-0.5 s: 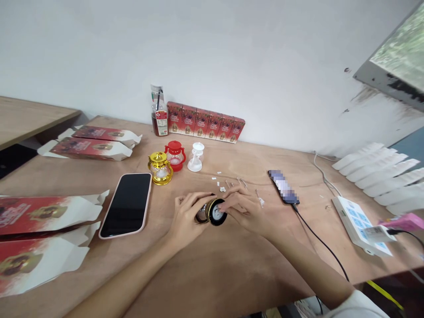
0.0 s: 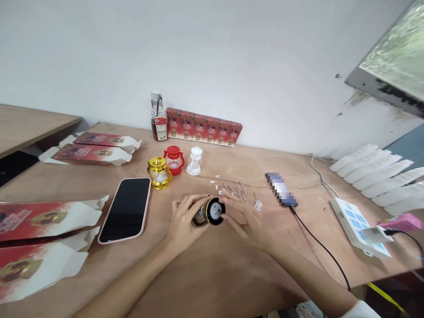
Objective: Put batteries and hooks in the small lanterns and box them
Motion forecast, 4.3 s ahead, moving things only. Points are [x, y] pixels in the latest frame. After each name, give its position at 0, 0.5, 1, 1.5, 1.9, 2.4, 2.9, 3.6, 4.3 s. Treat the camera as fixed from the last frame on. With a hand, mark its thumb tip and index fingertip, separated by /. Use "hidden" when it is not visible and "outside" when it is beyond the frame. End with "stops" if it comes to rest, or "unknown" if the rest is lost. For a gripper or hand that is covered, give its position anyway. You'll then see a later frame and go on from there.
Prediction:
black and gold small lantern: [209, 212] [209, 213] [208, 212] [199, 202] [200, 202] [201, 202] [203, 206] [204, 208] [204, 210]
left hand: [209, 215]/[211, 198] [208, 216]/[212, 199] [208, 215]/[212, 198] [199, 207]/[200, 193] [198, 209]/[200, 192] [198, 208]/[201, 192] [204, 209]/[205, 194] [205, 210]/[207, 195] [201, 210]/[208, 196]
right hand: [226, 215]/[219, 201] [225, 212]/[217, 207] [227, 209]/[218, 211] [223, 185]/[222, 186] [216, 188]/[216, 187] [217, 185]/[219, 187] [216, 206]/[214, 212] [217, 210]/[213, 215] [217, 209]/[215, 215]

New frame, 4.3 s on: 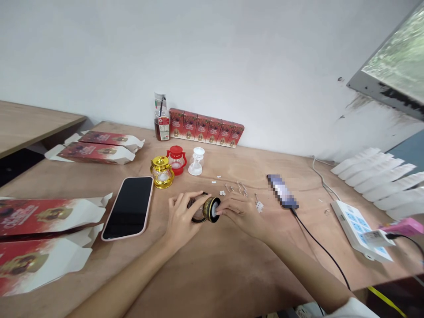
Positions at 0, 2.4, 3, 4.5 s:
black and gold small lantern: [206, 209] [239, 194] stops
red printed cardboard lantern box: [50, 215] [198, 209] [198, 210] [194, 217]
right hand: [218, 209]/[216, 215] [238, 243]/[226, 231] [235, 224]/[228, 216] [232, 238]/[227, 227]

